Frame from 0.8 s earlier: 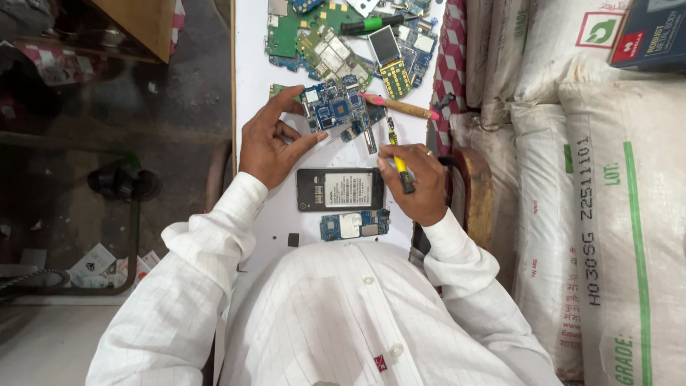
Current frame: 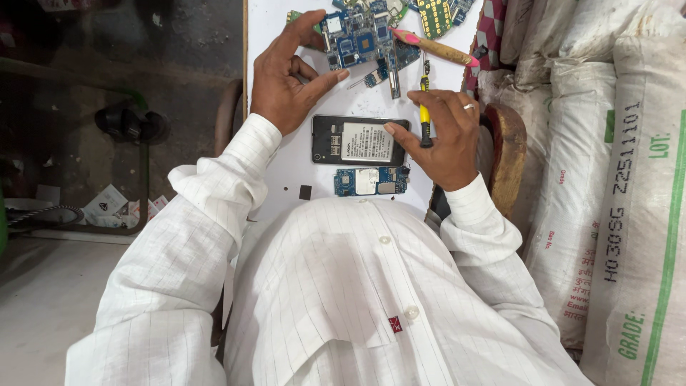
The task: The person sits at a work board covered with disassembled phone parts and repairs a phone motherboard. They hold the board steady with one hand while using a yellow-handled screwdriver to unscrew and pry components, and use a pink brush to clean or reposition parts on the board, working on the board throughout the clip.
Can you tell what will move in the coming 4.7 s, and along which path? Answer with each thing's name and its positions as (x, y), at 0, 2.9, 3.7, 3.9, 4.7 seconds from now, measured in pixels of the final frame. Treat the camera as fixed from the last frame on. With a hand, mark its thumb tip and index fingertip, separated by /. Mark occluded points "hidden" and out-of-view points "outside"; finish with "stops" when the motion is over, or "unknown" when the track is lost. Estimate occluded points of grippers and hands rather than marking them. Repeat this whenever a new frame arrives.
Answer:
blue L-shaped phone motherboard: (360, 43) (359, 51) (358, 44) (360, 42) (372, 60)
yellow-handled screwdriver: (424, 110) (392, 122) (392, 122) (392, 122) (444, 148)
left hand: (344, 78)/(323, 15) (342, 88)/(324, 26) (345, 80)/(321, 18) (346, 81)/(321, 17) (353, 95)/(340, 33)

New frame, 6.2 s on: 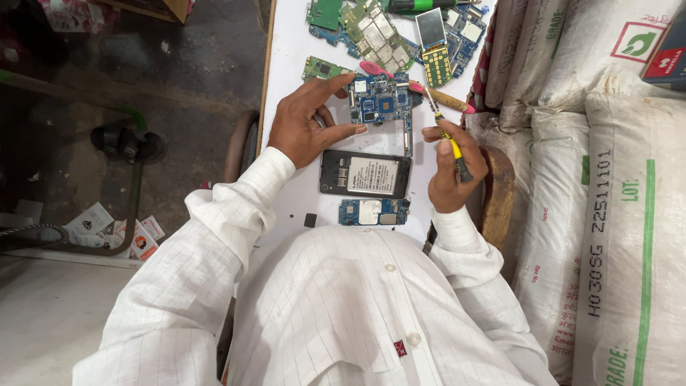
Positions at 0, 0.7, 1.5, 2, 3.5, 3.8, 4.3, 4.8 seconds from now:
blue L-shaped phone motherboard: (383, 103) (381, 103) (384, 108) (385, 112) (369, 75) (370, 76) (376, 88) (377, 91)
yellow-handled screwdriver: (452, 145) (437, 146) (414, 151) (403, 149) (346, 144) stops
pink toothbrush: (420, 88) (420, 88) (420, 88) (420, 88) (420, 88) (419, 94) (443, 104) (392, 135)
left hand: (361, 134)/(353, 72) (359, 135)/(352, 72) (362, 137)/(360, 77) (362, 142)/(360, 82) (354, 109)/(328, 51) (355, 111)/(332, 51) (359, 122)/(345, 61) (360, 124)/(343, 65)
right hand: (444, 142)/(443, 122) (427, 139)/(423, 123) (407, 151)/(403, 132) (393, 147)/(389, 127) (429, 123)/(428, 100) (431, 108)/(434, 95) (452, 122)/(451, 101) (404, 152)/(396, 129)

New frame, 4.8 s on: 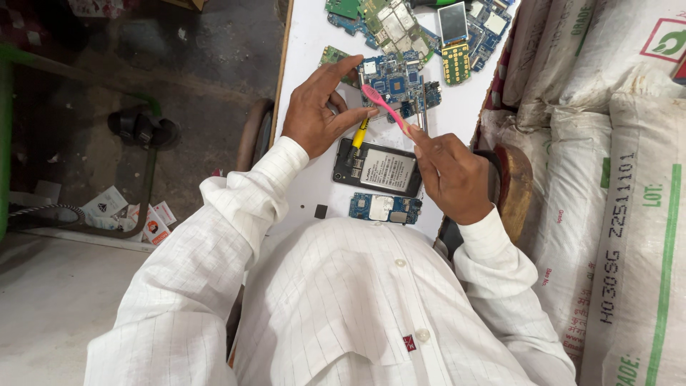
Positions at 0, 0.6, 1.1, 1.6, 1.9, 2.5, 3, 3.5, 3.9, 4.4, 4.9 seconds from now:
blue L-shaped phone motherboard: (393, 84) (391, 83) (401, 91) (402, 92) (399, 93) (397, 96) (391, 92) (392, 88) (400, 94) stops
pink toothbrush: (407, 129) (419, 123) (437, 101) (440, 93) (430, 104) (431, 104) (416, 118) (411, 130) (447, 96) (424, 100) (418, 104)
left hand: (374, 117)/(360, 57) (375, 118)/(363, 56) (379, 124)/(370, 59) (380, 127)/(371, 60) (380, 128)/(370, 60) (380, 131)/(369, 62) (377, 124)/(366, 60) (377, 120)/(363, 56) (381, 129)/(372, 57) (364, 94)/(370, 71) (363, 97)/(363, 94)
right hand: (418, 147)/(411, 123) (438, 142)/(434, 127) (446, 134)/(437, 117) (424, 136)/(436, 111) (422, 138)/(429, 121) (425, 136)/(432, 117) (420, 137)/(423, 111) (425, 149)/(424, 127) (446, 123)/(438, 111) (432, 119)/(419, 128) (425, 120)/(414, 130)

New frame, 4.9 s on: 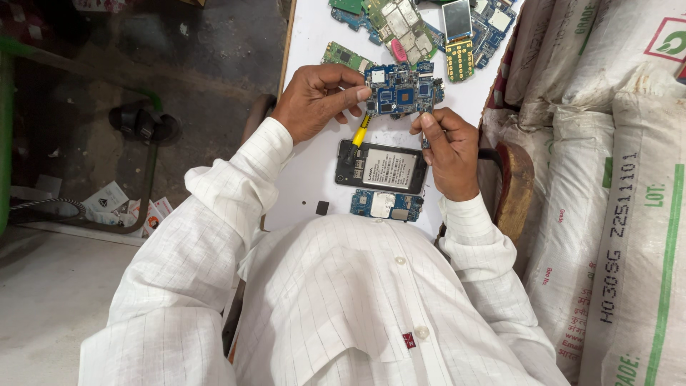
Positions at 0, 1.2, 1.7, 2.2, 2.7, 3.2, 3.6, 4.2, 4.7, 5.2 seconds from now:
blue L-shaped phone motherboard: (402, 92) (394, 98) (392, 102) (392, 96) (390, 101) (388, 90) (386, 87) (394, 84) (387, 76) (384, 75)
pink toothbrush: (420, 101) (457, 60) (431, 59) (456, 108) (454, 108) (412, 133) (410, 143) (442, 96) (430, 95) (425, 98)
left hand: (365, 94)/(365, 91) (372, 126)/(374, 65) (372, 131)/(375, 71) (371, 124)/(369, 66) (370, 128)/(374, 71) (371, 122)/(367, 66) (372, 119)/(358, 68) (377, 117)/(372, 49) (370, 106)/(360, 30) (367, 106)/(355, 35)
right hand: (427, 118)/(416, 128) (436, 93)/(442, 67) (423, 94)/(415, 78) (464, 122)/(465, 105) (466, 114)/(467, 106) (421, 141)/(423, 134) (425, 149)/(430, 142) (428, 126)/(427, 118) (402, 140)/(418, 115) (398, 140)/(415, 117)

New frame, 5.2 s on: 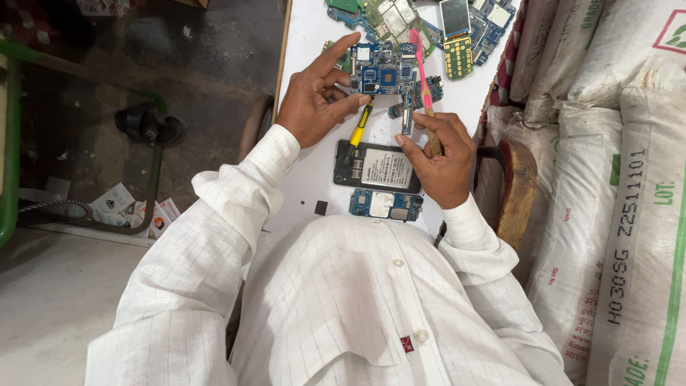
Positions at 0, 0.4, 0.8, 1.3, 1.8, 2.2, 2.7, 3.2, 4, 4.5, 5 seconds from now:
blue L-shaped phone motherboard: (385, 74) (384, 73) (384, 74) (392, 94) (392, 99) (395, 99) (396, 98) (395, 97) (394, 89) stops
pink toothbrush: (427, 96) (428, 97) (429, 96) (444, 87) (439, 89) (442, 89) (441, 87) stops
left hand: (368, 106)/(354, 34) (367, 104)/(356, 37) (369, 103)/(355, 36) (374, 121)/(370, 58) (373, 125)/(369, 60) (372, 124)/(370, 63) (373, 124)/(367, 65) (373, 125)/(368, 65) (376, 120)/(366, 59) stops
right hand: (399, 139)/(416, 116) (400, 138)/(416, 117) (401, 138)/(417, 119) (388, 162)/(429, 95) (385, 169)/(422, 98) (390, 166)/(426, 98) (392, 166)/(426, 94) (393, 164)/(426, 93) (397, 154)/(429, 93) (401, 149)/(428, 95) (403, 148)/(428, 96)

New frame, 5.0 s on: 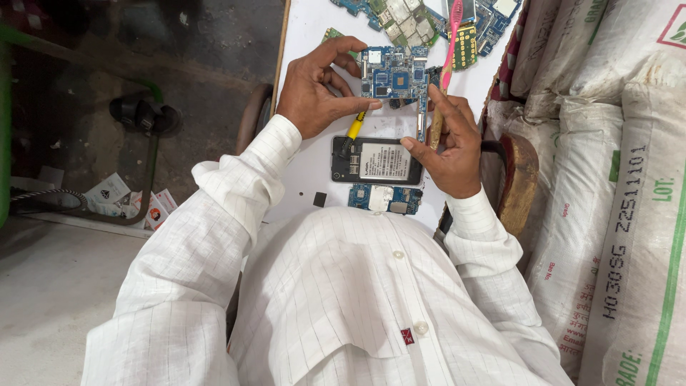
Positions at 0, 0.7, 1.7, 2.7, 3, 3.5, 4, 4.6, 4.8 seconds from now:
blue L-shaped phone motherboard: (398, 77) (397, 76) (397, 98) (388, 69) (388, 69) (378, 38) (384, 56) (383, 44) (386, 45)
pink toothbrush: (446, 75) (445, 77) (450, 74) (406, 107) (401, 116) (442, 86) (432, 89) (416, 94) (416, 94)
left hand: (379, 110)/(367, 47) (378, 110)/(366, 48) (374, 125)/(376, 63) (377, 103)/(350, 50) (376, 101)/(349, 51) (368, 78)/(329, 27) (368, 92)/(340, 42) (373, 82)/(341, 27) (374, 85)/(343, 26)
right hand: (404, 141)/(430, 88) (409, 136)/(430, 88) (421, 112)/(429, 83) (415, 133)/(415, 106) (412, 138)/(411, 114) (447, 113)/(453, 91) (367, 88)/(378, 81) (372, 123)/(367, 117) (366, 147)/(349, 140)

